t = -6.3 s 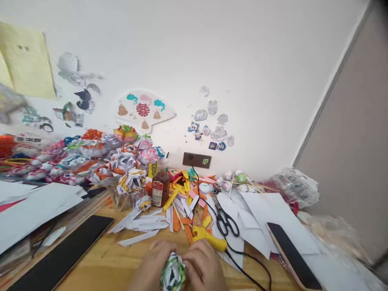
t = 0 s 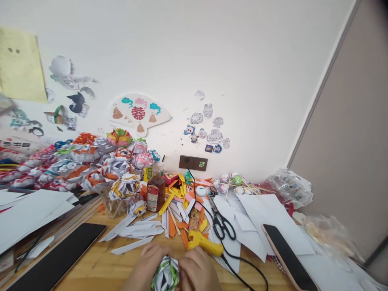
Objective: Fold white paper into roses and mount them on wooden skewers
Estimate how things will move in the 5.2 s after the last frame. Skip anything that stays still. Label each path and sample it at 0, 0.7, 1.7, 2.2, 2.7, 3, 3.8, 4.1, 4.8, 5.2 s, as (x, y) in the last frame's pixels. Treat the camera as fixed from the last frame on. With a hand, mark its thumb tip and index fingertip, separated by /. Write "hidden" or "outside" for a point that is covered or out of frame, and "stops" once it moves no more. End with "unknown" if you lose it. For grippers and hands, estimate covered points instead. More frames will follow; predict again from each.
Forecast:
white and green paper rose: (166, 275) (166, 275) (166, 273) (166, 275) (163, 265) (172, 262) (181, 278) (178, 281) (175, 290) (174, 289)
right hand: (184, 269)/(178, 273) (185, 271)/(178, 276) (184, 268)/(179, 273) (183, 268)/(179, 275) (178, 268)/(177, 264) (185, 256)/(183, 253) (178, 262)/(179, 260) (178, 269)/(176, 265) (175, 282)/(174, 274) (173, 277)/(179, 272)

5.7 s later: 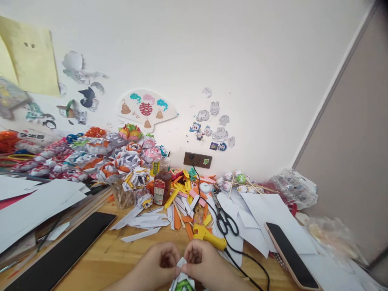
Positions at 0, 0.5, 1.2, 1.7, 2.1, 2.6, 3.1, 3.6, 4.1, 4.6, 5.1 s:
white and green paper rose: (182, 280) (184, 282) (181, 263) (176, 265) (175, 263) (173, 261) (172, 252) (185, 254) (183, 268) (179, 275) (179, 280)
left hand: (185, 271)/(177, 267) (180, 269)/(177, 276) outside/(188, 242) (176, 283)/(186, 250) (174, 277)/(181, 251) (176, 275)/(180, 249) (179, 267)/(176, 236) (180, 277)/(181, 240) (184, 254)/(188, 252) (185, 265)/(175, 265) (180, 266)/(173, 270)
right hand: (184, 273)/(184, 263) (188, 271)/(183, 272) (186, 246)/(191, 251) (187, 254)/(178, 255) (189, 258)/(179, 256) (191, 261)/(181, 250) (188, 252)/(185, 244) (198, 238)/(193, 238) (187, 254)/(184, 246) (181, 270)/(182, 259) (184, 271)/(181, 267)

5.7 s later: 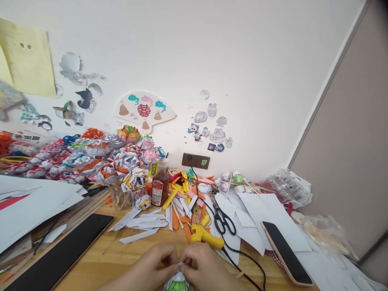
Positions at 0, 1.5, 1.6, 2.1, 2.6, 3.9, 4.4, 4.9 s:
white and green paper rose: (178, 280) (172, 255) (173, 261) (173, 248) (176, 253) hidden (170, 245) (171, 246)
yellow hot glue gun: (206, 236) (206, 236) (206, 236) (206, 236) (206, 236) (208, 242) (201, 249) (200, 247)
left hand: (178, 266)/(172, 271) (172, 271)/(182, 242) (175, 273)/(184, 246) (182, 268)/(174, 232) (178, 269)/(179, 240) unknown
right hand: (183, 269)/(181, 272) (184, 251)/(180, 243) (186, 246)/(183, 241) (187, 244)/(186, 243) (186, 242)/(188, 245) (204, 251)/(208, 232) (201, 265)/(205, 250) (200, 262)/(207, 249)

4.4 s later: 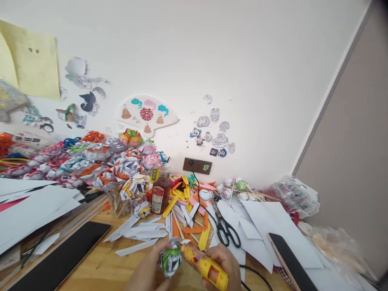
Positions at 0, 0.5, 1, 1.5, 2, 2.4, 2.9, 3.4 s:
left hand: (172, 266)/(172, 248) (173, 271)/(174, 250) (176, 270)/(175, 249) (172, 273)/(175, 251) (172, 272)/(175, 251) stops
right hand: (204, 284)/(208, 265) (203, 280)/(210, 265) (205, 275)/(211, 265) stops

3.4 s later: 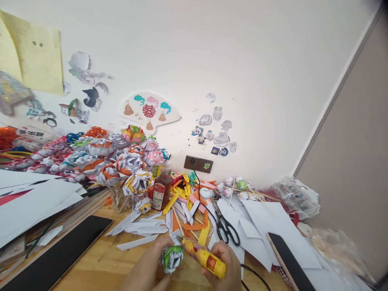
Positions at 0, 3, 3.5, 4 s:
white and green paper rose: (172, 257) (176, 278) (176, 283) (178, 286)
yellow hot glue gun: (204, 257) (218, 262) stops
right hand: (203, 270)/(212, 261) outside/(183, 266) outside/(183, 275) (194, 283)/(188, 274)

